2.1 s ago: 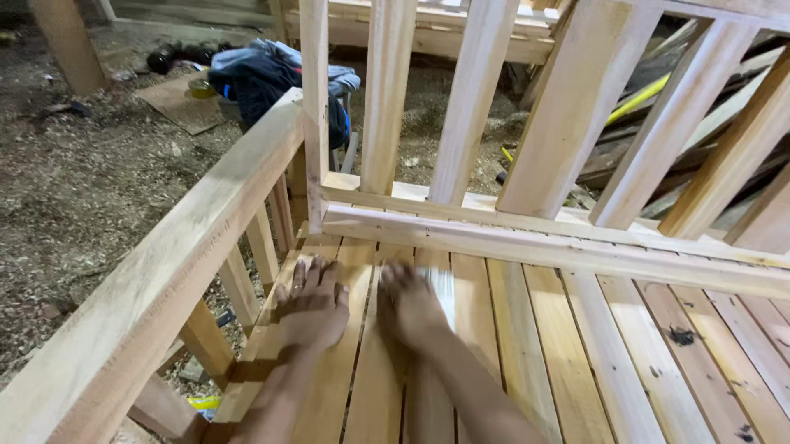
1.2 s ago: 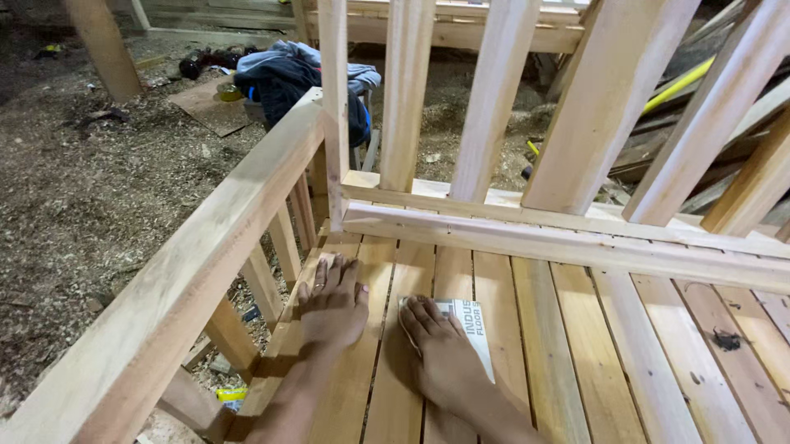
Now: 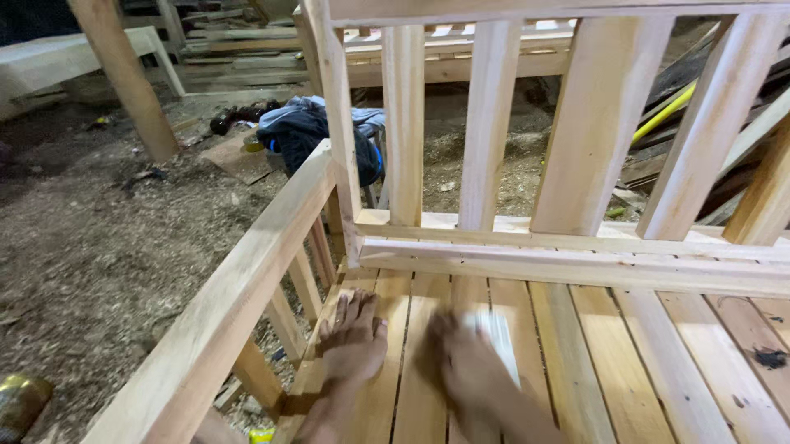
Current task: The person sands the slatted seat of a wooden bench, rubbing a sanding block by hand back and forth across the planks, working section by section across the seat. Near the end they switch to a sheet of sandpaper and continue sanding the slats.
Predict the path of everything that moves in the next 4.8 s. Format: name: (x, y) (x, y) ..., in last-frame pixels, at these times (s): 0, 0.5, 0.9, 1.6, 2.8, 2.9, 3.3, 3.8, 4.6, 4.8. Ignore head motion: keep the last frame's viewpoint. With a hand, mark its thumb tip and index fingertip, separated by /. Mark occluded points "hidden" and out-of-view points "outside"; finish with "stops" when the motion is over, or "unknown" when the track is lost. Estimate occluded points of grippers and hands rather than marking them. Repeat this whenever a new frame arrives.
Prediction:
folded sandpaper sheet with printed white backing: (486, 342) (490, 361) (474, 355) (361, 342) (352, 317) (353, 320) (360, 306) (355, 291) (361, 281) (361, 305)
left hand: (381, 323)/(373, 294) (380, 319)/(368, 295) (382, 311)/(368, 287) (389, 358)/(382, 316) (394, 314)/(393, 305) (389, 325)/(391, 319) (380, 329)/(367, 308) (362, 308)/(350, 298) (368, 297)/(366, 287) (346, 336)/(360, 310)
right hand: (451, 358)/(439, 320) (448, 383)/(435, 337) (414, 372)/(414, 338) (452, 325)/(447, 316) (451, 313)/(445, 310) (452, 312)/(446, 308) (449, 313)/(446, 303) (449, 315)/(445, 308) (451, 327)/(446, 319) (450, 329)/(443, 322)

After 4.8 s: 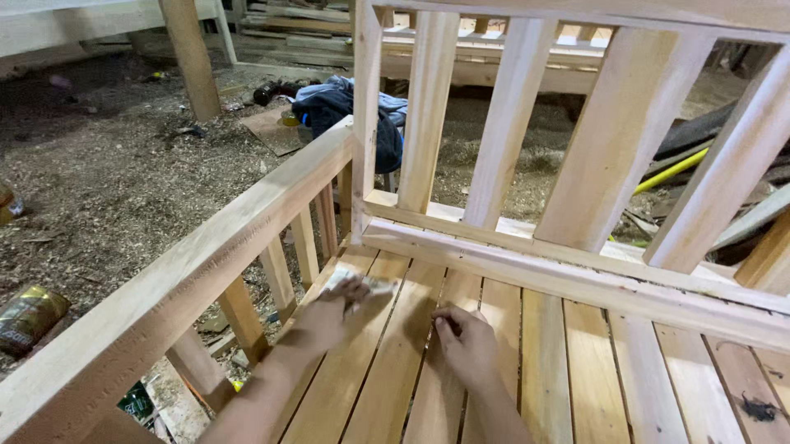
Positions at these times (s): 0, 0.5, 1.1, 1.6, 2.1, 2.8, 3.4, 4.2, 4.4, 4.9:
folded sandpaper sheet with printed white backing: (360, 284) (355, 283) (363, 266) (361, 250) (370, 254) (393, 307) (401, 289) stops
left hand: (341, 311)/(359, 289) (349, 306)/(350, 291) (363, 293)/(356, 283) (366, 267)/(357, 251) (362, 275)/(359, 274) (385, 307)/(386, 281) (402, 301)/(395, 289) (382, 298)/(395, 277) (373, 302)/(392, 275) (377, 302)/(393, 273)

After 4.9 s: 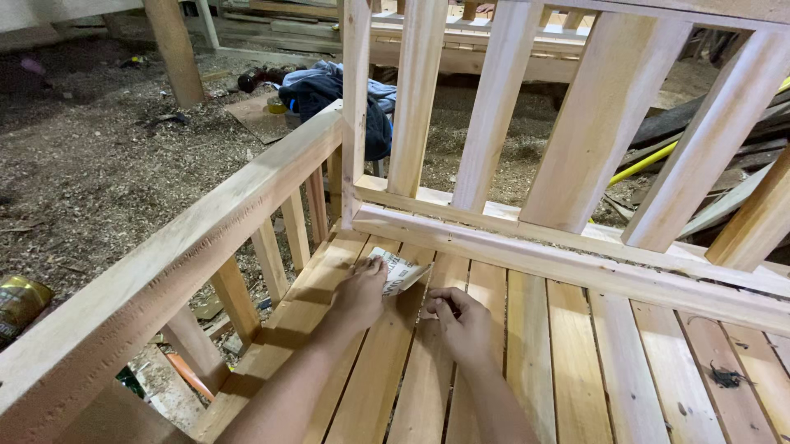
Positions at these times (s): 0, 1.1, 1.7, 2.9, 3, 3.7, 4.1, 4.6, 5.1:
folded sandpaper sheet with printed white backing: (396, 270) (390, 303) (387, 310) (558, 337) (552, 441) (533, 443) (543, 308) (566, 438) outside
left hand: (367, 286)/(382, 258) (368, 316)/(375, 289) (368, 324)/(377, 300) (488, 327)/(476, 326) (475, 318)/(468, 304) (474, 324)/(471, 294) (480, 326)/(471, 295) (485, 344)/(482, 309) (486, 344)/(479, 304)
right hand: (437, 301)/(431, 296) (437, 301)/(429, 294) (459, 292)/(452, 284) (584, 410)/(578, 372) outside/(565, 441) outside/(521, 417) (515, 318)/(535, 290) outside/(566, 421) outside

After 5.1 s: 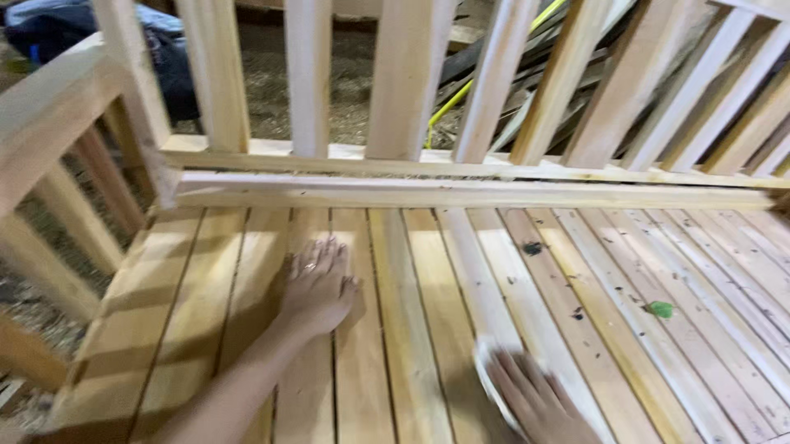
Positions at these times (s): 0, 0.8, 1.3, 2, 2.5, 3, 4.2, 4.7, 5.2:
folded sandpaper sheet with printed white backing: (504, 376) (530, 408) (505, 283) (498, 256) (599, 238) (709, 231) (747, 283) outside (570, 321)
small green leaf: (660, 310) (660, 310) (660, 310) (660, 310) (660, 310) (677, 328) hidden outside hidden
small clump of dark debris: (532, 248) (532, 248) (532, 248) (532, 248) (622, 232) (603, 243) stops
left hand: (355, 275)/(341, 242) (411, 274)/(395, 237) (453, 275)/(441, 244) (434, 252)/(413, 221) (430, 255)/(407, 230) (684, 348)/(664, 304) outside outside (467, 278)/(451, 243)
right hand: (506, 418)/(495, 363) (523, 426)/(517, 383) (491, 324)/(491, 282) (480, 274)/(473, 246) (585, 254)/(582, 239) (715, 267)/(715, 241) (759, 324)/(758, 300) outside (539, 347)/(541, 304)

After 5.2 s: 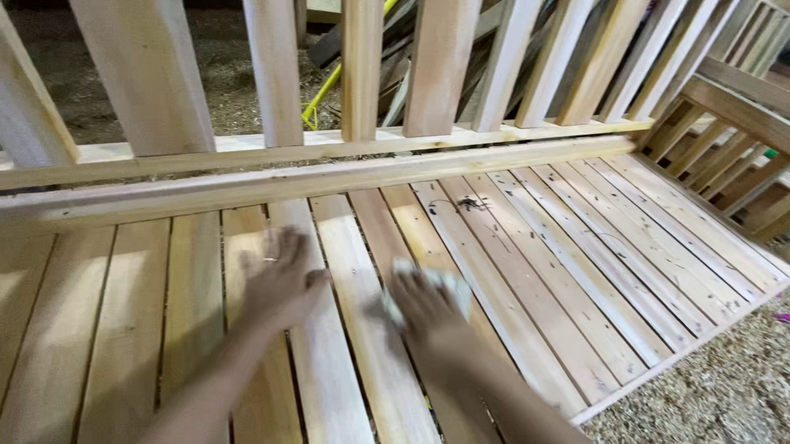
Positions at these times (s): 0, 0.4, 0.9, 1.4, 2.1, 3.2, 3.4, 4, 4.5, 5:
folded sandpaper sheet with printed white backing: (430, 292) (436, 303) (387, 213) (439, 310) (407, 246) (420, 271) stops
left hand: (317, 267)/(300, 230) (335, 271)/(311, 234) (329, 269)/(318, 236) (332, 272)/(319, 239) (333, 267)/(317, 234) (341, 205)/(343, 198) (351, 206)/(352, 194) (339, 193)/(339, 188) (333, 199)/(330, 197) (339, 197)/(337, 189)
right hand: (401, 326)/(400, 280) (416, 342)/(403, 309) (343, 214)/(344, 196) (410, 340)/(404, 305) (373, 263)/(364, 232) (388, 293)/(386, 263) stops

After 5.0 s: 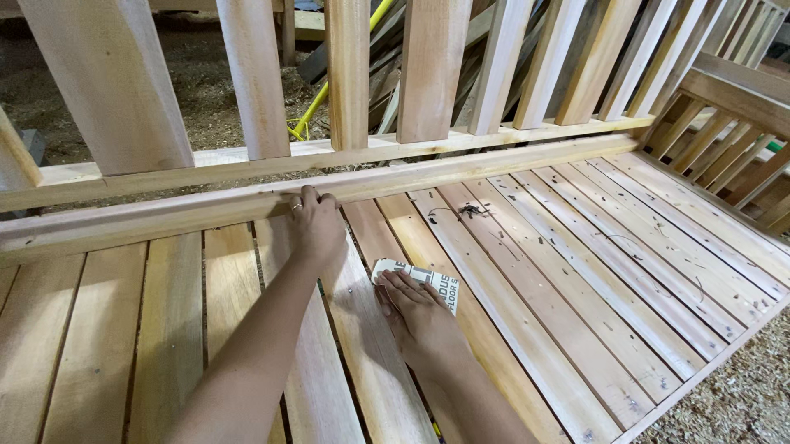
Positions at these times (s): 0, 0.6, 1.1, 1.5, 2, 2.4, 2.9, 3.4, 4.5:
folded sandpaper sheet with printed white backing: (420, 282) (419, 283) (418, 282) (418, 277) (418, 277) (376, 277) (404, 357) (365, 275) (305, 234)
left hand: (336, 208)/(333, 200) (336, 217)/(342, 213) (338, 228)/(336, 223) (242, 253)/(223, 236) (273, 260)/(268, 242) (263, 245)/(259, 235) (266, 252)/(256, 229) (260, 248)/(257, 231) (244, 248)/(242, 230)
right hand: (387, 309)/(382, 277) (386, 308)/(381, 276) (386, 303)/(382, 277) (387, 298)/(383, 272) (382, 299)/(387, 256) (335, 308)/(333, 272) (384, 398)/(358, 351) (326, 306)/(324, 269) (253, 248)/(260, 220)

